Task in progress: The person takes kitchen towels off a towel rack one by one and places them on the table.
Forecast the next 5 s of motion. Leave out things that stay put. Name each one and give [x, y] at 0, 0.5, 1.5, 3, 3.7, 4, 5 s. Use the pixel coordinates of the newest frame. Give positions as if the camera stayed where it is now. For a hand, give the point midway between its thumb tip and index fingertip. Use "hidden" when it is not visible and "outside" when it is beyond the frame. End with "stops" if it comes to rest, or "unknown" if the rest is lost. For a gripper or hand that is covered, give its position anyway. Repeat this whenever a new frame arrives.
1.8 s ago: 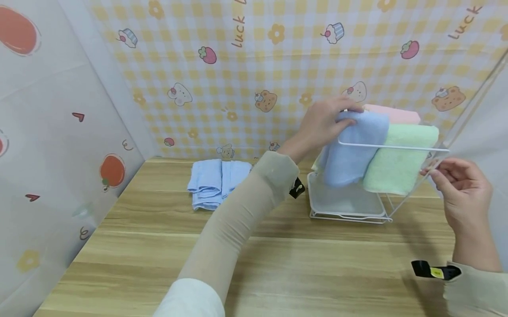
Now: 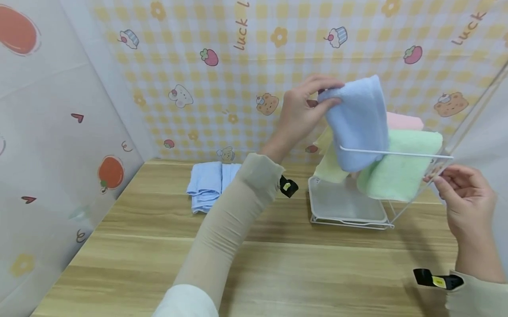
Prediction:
light blue towel: [359, 122] [345, 104] [300, 114] [272, 191] [269, 184] [270, 186] [271, 193]
left hand: [341, 90] [311, 77] [265, 89] [266, 160] [264, 156] [265, 157] [261, 164]

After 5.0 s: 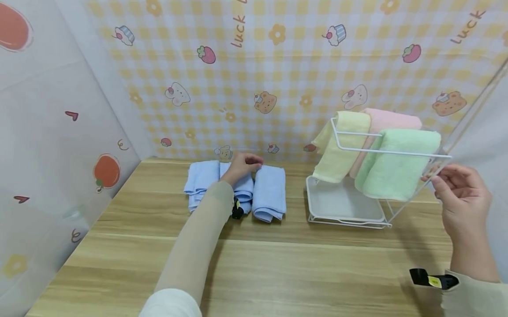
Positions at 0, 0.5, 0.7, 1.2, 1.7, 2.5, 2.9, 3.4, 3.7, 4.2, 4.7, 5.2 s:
light blue towel: [269, 192] [266, 175] stops
left hand: [259, 163] [262, 154] [271, 146] [309, 124] [361, 113] [397, 123] [405, 130] [397, 137] [396, 138] [390, 136] [387, 135] [390, 131]

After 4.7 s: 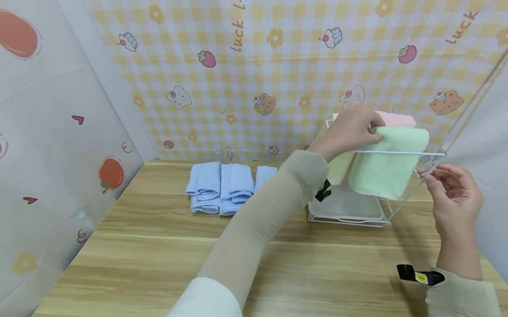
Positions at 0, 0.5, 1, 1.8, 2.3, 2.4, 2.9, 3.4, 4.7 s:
light green towel: [389, 162] [390, 159] [387, 157] [376, 152] [369, 150] [369, 150] [368, 146] [361, 139] [340, 103]
left hand: [383, 134] [386, 130] [378, 130] [360, 123] [352, 121] [351, 121] [350, 116] [338, 114] [295, 98]
right hand: [432, 170] [434, 171] [434, 170] [434, 171] [423, 178] [421, 179] [419, 181] stops

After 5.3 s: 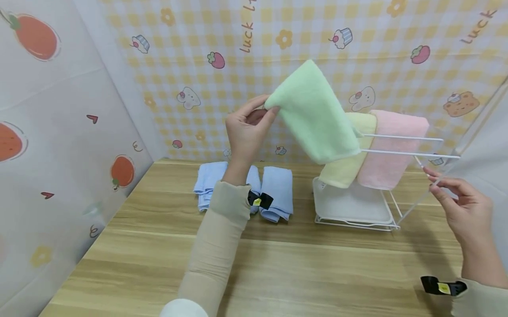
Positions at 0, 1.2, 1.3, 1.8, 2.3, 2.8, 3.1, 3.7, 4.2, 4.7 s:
light green towel: [315, 113] [243, 170] hidden hidden [212, 230] [202, 245] [202, 242] [201, 234] [204, 229] [204, 230]
left hand: [272, 102] [205, 149] [199, 155] [183, 185] [179, 210] [178, 220] [181, 217] [188, 207] [192, 203] [195, 203]

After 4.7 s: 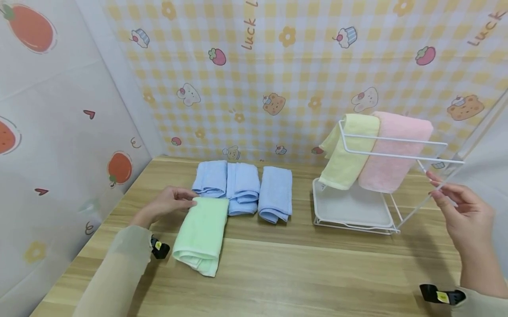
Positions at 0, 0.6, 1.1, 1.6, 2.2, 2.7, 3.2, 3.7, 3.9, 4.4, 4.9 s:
left hand: [193, 201] [192, 193] [200, 181] [219, 175] [251, 165] [278, 146] [309, 123] [345, 113] [355, 114] [358, 119] [352, 123]

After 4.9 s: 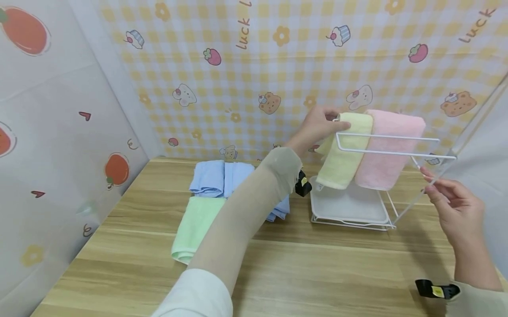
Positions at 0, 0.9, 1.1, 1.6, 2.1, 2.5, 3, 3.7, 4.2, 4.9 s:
pale yellow towel: [344, 151] [343, 149] [342, 149] [338, 147] [336, 144] [343, 136] [339, 140] [343, 135] [349, 124] [344, 107]
left hand: [346, 121] [347, 118] [346, 116] [345, 111] [343, 104] [355, 95] [356, 103] [366, 104] [355, 81] [331, 65]

